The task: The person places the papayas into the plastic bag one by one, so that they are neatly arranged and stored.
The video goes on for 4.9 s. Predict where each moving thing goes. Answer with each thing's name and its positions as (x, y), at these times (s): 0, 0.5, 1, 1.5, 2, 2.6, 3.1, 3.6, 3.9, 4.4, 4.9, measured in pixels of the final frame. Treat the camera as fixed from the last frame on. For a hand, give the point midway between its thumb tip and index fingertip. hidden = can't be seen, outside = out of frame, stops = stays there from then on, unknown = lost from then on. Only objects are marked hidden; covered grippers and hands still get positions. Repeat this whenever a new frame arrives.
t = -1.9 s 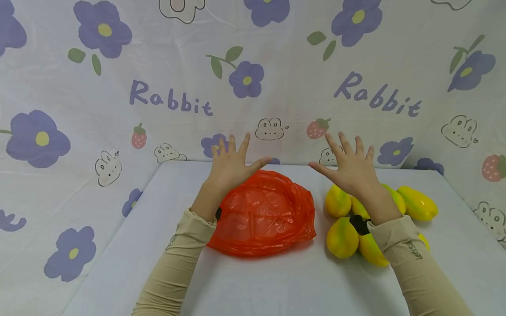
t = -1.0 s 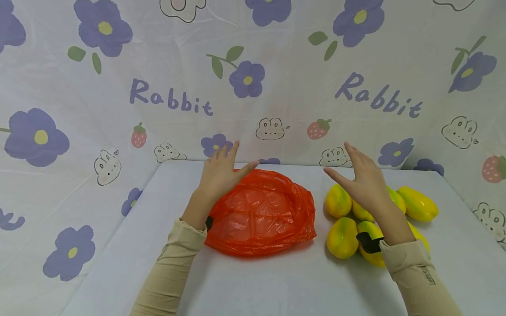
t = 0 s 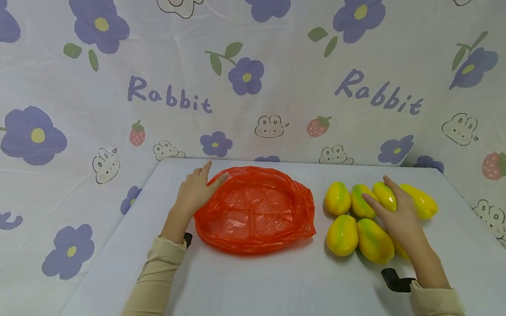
yellow-green papaya: (405, 244) (405, 244) (405, 244) (405, 244) (405, 244) (409, 240) (415, 232) (407, 218) (384, 207) (349, 198) (317, 195)
left hand: (227, 168) (215, 175) (211, 180) (210, 182) (212, 184) stops
right hand: (369, 182) (392, 198) (406, 210) (405, 216) (404, 217) (404, 216) (411, 209) (406, 200) (387, 190) (353, 179) (322, 178)

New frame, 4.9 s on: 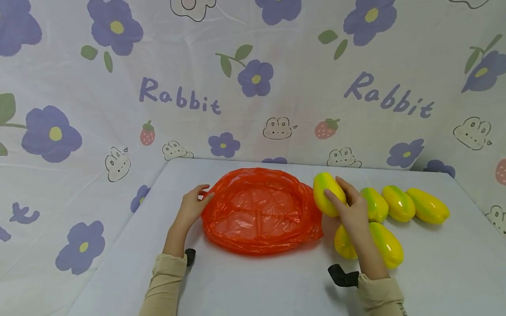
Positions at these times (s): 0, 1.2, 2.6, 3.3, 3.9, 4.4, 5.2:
yellow-green papaya: (330, 195) (283, 201) (252, 203) (242, 207) (233, 212) (229, 215) (224, 216)
right hand: (330, 180) (285, 187) (257, 188) (248, 191) (239, 196) (234, 198) (231, 200)

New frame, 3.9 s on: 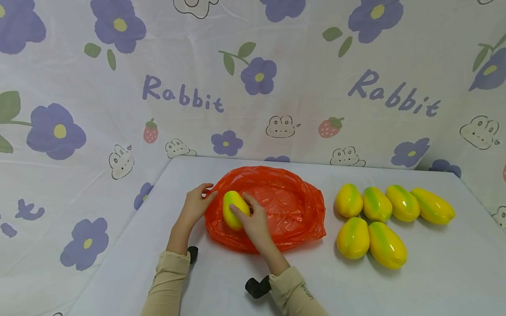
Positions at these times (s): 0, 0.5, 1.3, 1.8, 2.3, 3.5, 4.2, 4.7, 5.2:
yellow-green papaya: (236, 211) (231, 213) (226, 214) stops
right hand: (242, 194) (237, 197) (234, 198) (233, 198) (232, 199) (234, 201) (237, 199) (243, 195) (251, 190)

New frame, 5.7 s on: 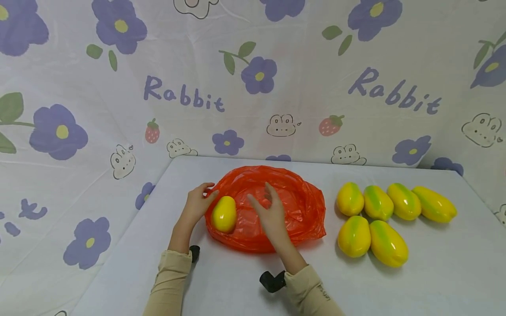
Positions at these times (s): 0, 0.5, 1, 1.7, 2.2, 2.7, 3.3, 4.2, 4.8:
right hand: (261, 185) (274, 183) (286, 183) (310, 180) (327, 181) (344, 184) (374, 191) (395, 210) (390, 214)

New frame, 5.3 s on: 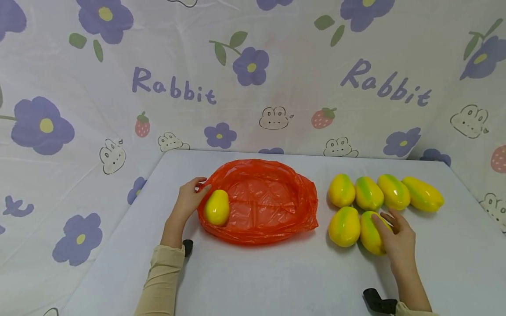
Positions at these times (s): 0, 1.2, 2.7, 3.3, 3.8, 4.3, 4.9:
yellow-green papaya: (376, 233) (381, 223) (329, 194) (313, 194) (298, 196) (285, 197) (270, 199)
right hand: (375, 205) (382, 197) (332, 170) (316, 171) (302, 172) (289, 176) (274, 178)

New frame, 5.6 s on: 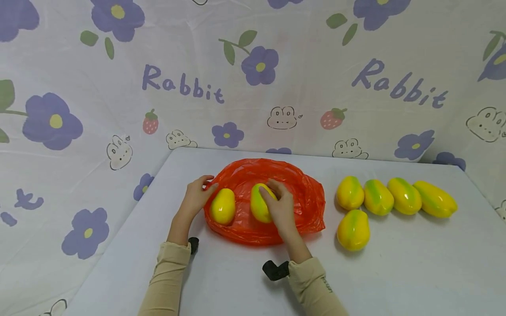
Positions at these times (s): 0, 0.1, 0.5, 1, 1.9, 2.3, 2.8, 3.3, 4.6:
yellow-green papaya: (263, 204) (262, 204) (255, 205) (250, 208) stops
right hand: (268, 181) (266, 181) (261, 183) (255, 185) (251, 190) (250, 190) (250, 189) (250, 188) (260, 183)

